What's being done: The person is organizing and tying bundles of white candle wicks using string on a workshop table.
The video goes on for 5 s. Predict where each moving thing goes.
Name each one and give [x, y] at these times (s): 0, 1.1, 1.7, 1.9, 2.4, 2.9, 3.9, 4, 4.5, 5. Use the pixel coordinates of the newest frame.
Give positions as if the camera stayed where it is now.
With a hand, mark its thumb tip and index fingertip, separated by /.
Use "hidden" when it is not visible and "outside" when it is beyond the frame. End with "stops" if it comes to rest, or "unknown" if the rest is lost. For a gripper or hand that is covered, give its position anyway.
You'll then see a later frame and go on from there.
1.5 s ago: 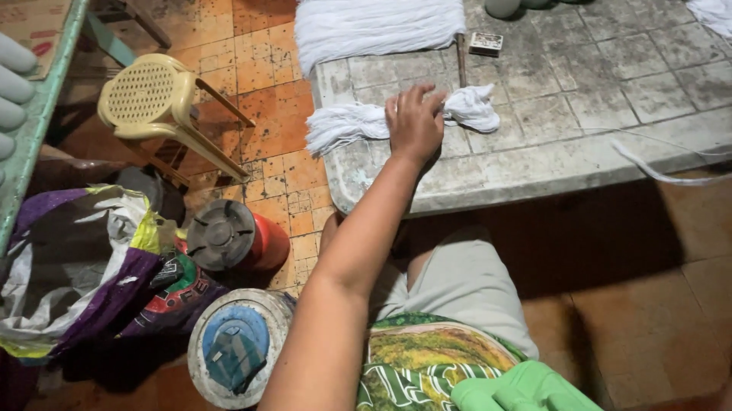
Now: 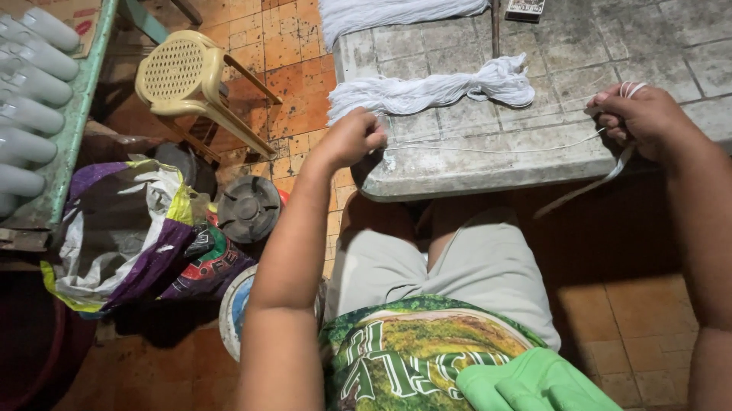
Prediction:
thin bunch of looped white wick strands: [620, 163] [621, 165] [649, 162] [506, 159] [492, 190] [479, 189] [481, 181] [480, 181] [539, 154] [563, 139]
left hand: [381, 137]/[373, 144] [400, 155]/[386, 152] [403, 150]/[398, 134] [487, 136]/[498, 122] [476, 155]/[473, 151] [462, 143]/[458, 134] [465, 153]/[466, 144] [467, 154]/[468, 145] [494, 183]/[508, 187] [504, 79]/[507, 74]
right hand: [594, 98]/[597, 106] [597, 95]/[602, 106] [646, 102]/[644, 85] [485, 155]/[497, 149] [487, 148]/[487, 143] [471, 153]/[470, 151] [513, 130]/[503, 149] [503, 142]/[494, 151] [546, 122]/[597, 46] [581, 50]/[582, 38]

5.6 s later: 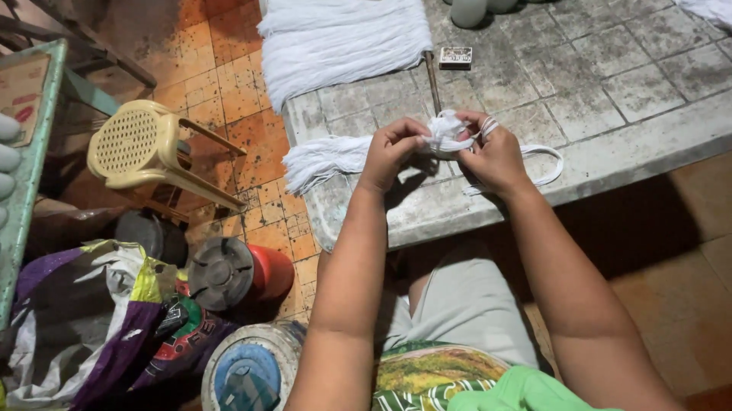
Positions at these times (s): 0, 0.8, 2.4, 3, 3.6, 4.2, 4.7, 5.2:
thin bunch of looped white wick strands: [549, 154] [544, 155] hidden [545, 219] [566, 204] [567, 201] [599, 198] [462, 223]
left hand: [428, 138]/[433, 138] [424, 136]/[422, 130] [434, 137]/[435, 128] [353, 207]/[353, 215] [324, 211]/[322, 208] [335, 215]/[331, 221] [338, 216]/[328, 209] [438, 223]/[438, 201]
right hand: [461, 148]/[455, 116] [453, 136]/[449, 130] unknown

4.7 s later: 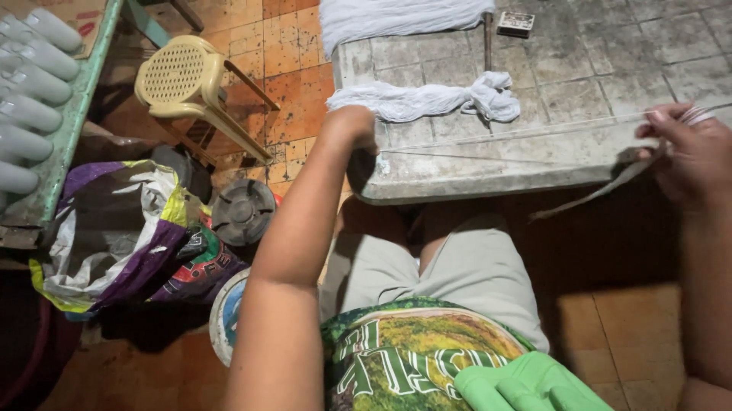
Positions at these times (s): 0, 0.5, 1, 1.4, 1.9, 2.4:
thin bunch of looped white wick strands: [633, 170] [498, 158] [457, 210] [471, 193] [468, 195] [471, 179]
left hand: [373, 153]/[364, 145] [476, 152]/[479, 135] [472, 180]/[472, 168] [452, 152]/[450, 143] [452, 155]/[450, 150] [455, 159]/[458, 152]
right hand: [653, 114]/[658, 113] [471, 151]/[468, 146] [450, 182]/[438, 164] [461, 156]/[460, 154] [464, 154]/[467, 148] [489, 158]/[484, 163]

